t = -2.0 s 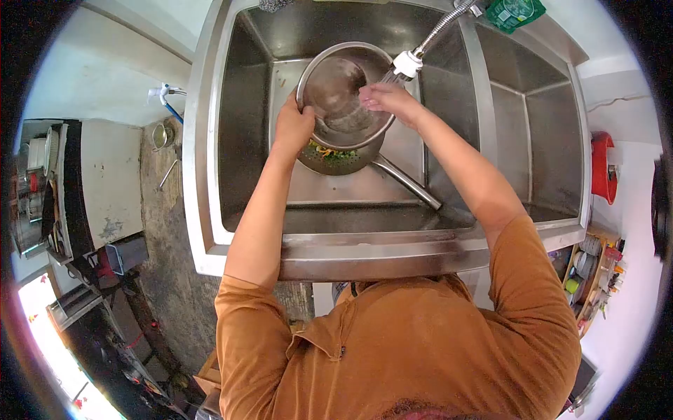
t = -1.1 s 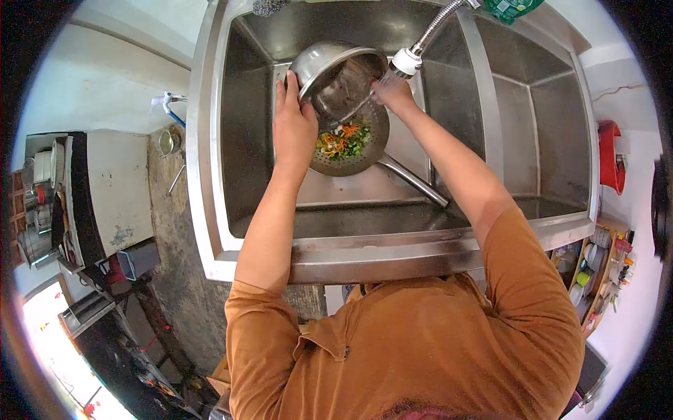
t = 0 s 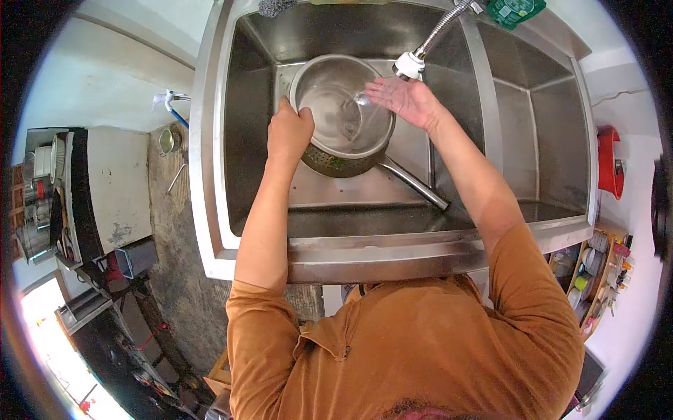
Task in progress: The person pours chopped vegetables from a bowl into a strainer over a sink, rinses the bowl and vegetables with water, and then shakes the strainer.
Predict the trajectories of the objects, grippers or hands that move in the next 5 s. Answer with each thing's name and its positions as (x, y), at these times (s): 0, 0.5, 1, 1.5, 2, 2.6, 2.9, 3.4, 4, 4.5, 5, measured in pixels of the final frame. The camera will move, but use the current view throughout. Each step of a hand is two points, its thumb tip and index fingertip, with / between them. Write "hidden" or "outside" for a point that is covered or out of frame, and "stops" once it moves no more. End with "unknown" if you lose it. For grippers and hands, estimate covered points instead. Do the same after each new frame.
stainless steel bowl: (343, 106) (361, 129) (340, 93) (317, 75) (313, 72) (360, 113) (379, 124) (370, 118) (268, 97) (253, 132) (255, 119)
chopped carrots and green vegetables: (334, 161) (334, 161) (334, 161) (334, 161) (334, 161) (334, 161) (334, 161) (334, 161) (334, 161) (334, 161) (322, 152)
left hand: (301, 109)/(281, 99) (316, 120)/(305, 119) (301, 106)/(291, 84) (276, 94)/(260, 64) (273, 93)/(257, 65) (312, 109)/(303, 104) (300, 104)/(287, 106) (320, 114)/(315, 123) (235, 141)/(210, 119) (227, 193)/(192, 171) (229, 179)/(195, 159)
right hand: (394, 72)/(374, 81) (386, 77)/(370, 89) (390, 80)/(379, 85) (377, 89)/(366, 94) (378, 90)/(369, 93) (402, 108)/(404, 109) (418, 114)/(428, 117) (415, 125)/(417, 134) (385, 87)/(376, 92) (367, 87)/(355, 102) (335, 143)/(340, 113)

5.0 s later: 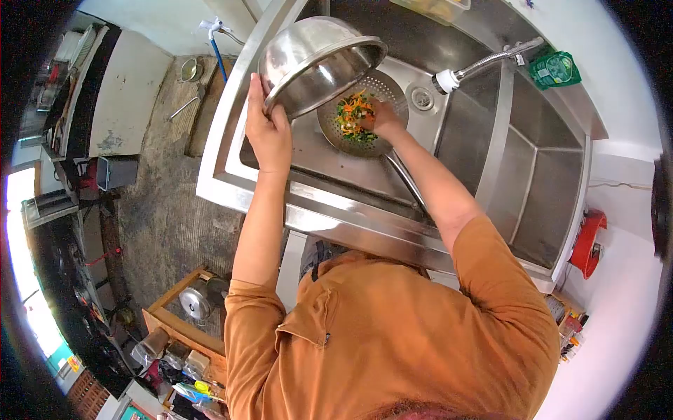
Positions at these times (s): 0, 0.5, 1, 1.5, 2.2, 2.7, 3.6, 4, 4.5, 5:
stainless steel bowl: (319, 65) (317, 69) (325, 73) (327, 74) (327, 73) (328, 76) (323, 77) stops
perforated metal strainer with long handle: (363, 113) (363, 113) (363, 113) (363, 113) (363, 113) (363, 113) (380, 107) stops
chopped carrots and green vegetables: (355, 117) (352, 113) (353, 117) (358, 116) (360, 116) (360, 116) (372, 111) stops
right hand: (357, 121)/(370, 99) (358, 120)/(363, 103) (373, 102)/(372, 100) (379, 115)/(376, 111) (400, 107)/(405, 108) (406, 117)/(412, 120) (370, 107)/(388, 89) (372, 113)/(379, 93) (386, 102)/(390, 97) (379, 121)/(381, 100)

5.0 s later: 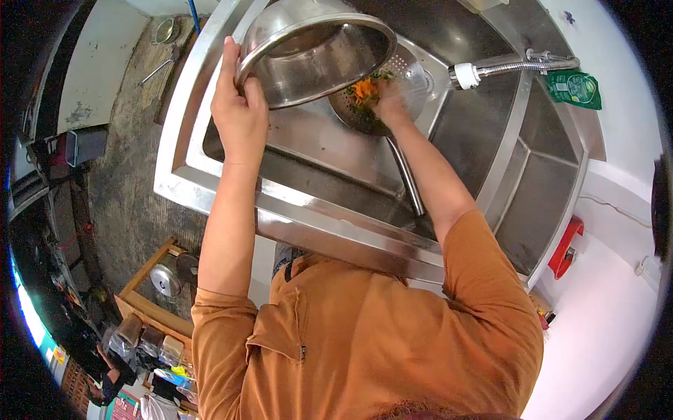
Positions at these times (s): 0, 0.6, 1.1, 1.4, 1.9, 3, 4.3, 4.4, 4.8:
right hand: (371, 102)/(377, 79) (356, 97)/(363, 76) (386, 81)/(396, 73) (366, 115)/(386, 78) (379, 86)/(384, 80) (383, 86)/(391, 73) (379, 87)/(387, 77) (385, 82)/(392, 76) (403, 76)/(394, 75)

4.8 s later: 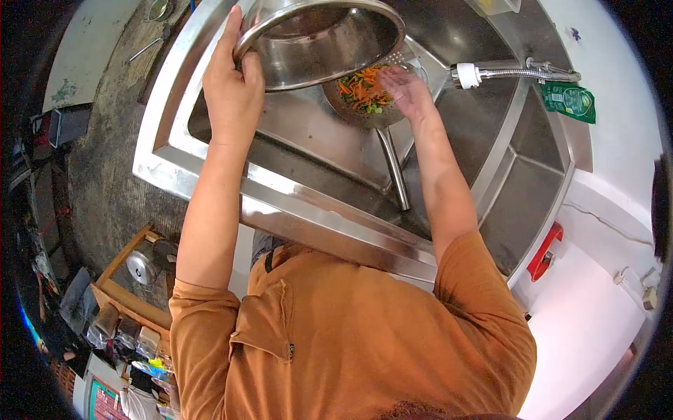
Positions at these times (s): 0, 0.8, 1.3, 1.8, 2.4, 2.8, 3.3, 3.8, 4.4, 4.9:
chopped carrots and green vegetables: (365, 90) (363, 88) (358, 86) (363, 89) (363, 89) (363, 90) (359, 92) (351, 91) (360, 89) (363, 88)
right hand: (399, 70)/(390, 68) (390, 72)/(389, 71) (359, 84)/(375, 67) (390, 80)/(390, 74) (416, 81)/(414, 71) (384, 83)/(392, 80) (373, 67)/(377, 69) (357, 86)/(373, 64) (382, 75)/(382, 71) (406, 73)/(391, 69)

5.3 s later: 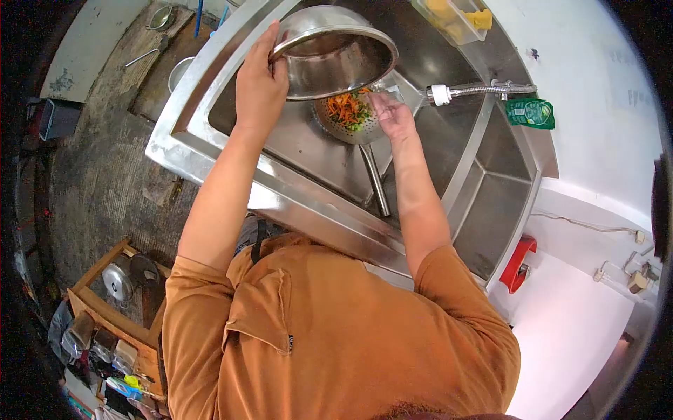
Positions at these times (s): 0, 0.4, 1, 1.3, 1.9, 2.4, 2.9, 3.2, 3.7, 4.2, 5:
stainless steel bowl: (333, 52) (336, 56) (338, 61) (337, 57) (336, 56) (336, 57) (335, 56) (319, 50) (229, 43) (153, 41) (241, 44)
perforated metal strainer with long handle: (352, 106) (352, 106) (352, 106) (352, 106) (352, 106) (352, 106) (352, 106) (359, 102) (357, 102) (344, 82) (457, 68)
chopped carrots and green vegetables: (348, 110) (348, 110) (348, 110) (348, 110) (348, 110) (348, 110) (348, 110) (352, 108) (351, 111) (338, 94) (442, 79)
left hand: (278, 54)/(278, 22) (279, 57)/(278, 23) (278, 58)/(277, 24) (276, 57)/(274, 23) (275, 57)/(275, 23) (275, 57)/(275, 23) (270, 59)/(264, 24) (235, 62)/(229, 34) (160, 107)/(169, 100) (120, 124)/(128, 113) (190, 106)/(195, 90)
right hand: (387, 96)/(380, 93) (400, 100)/(394, 95) (435, 107)/(435, 103) (491, 96)/(499, 99) (498, 92)/(506, 97) (504, 90)/(499, 99) (391, 134)/(402, 132) (359, 172)/(375, 168) (368, 169)/(372, 170) (377, 184)/(381, 183) (435, 224)/(444, 187)

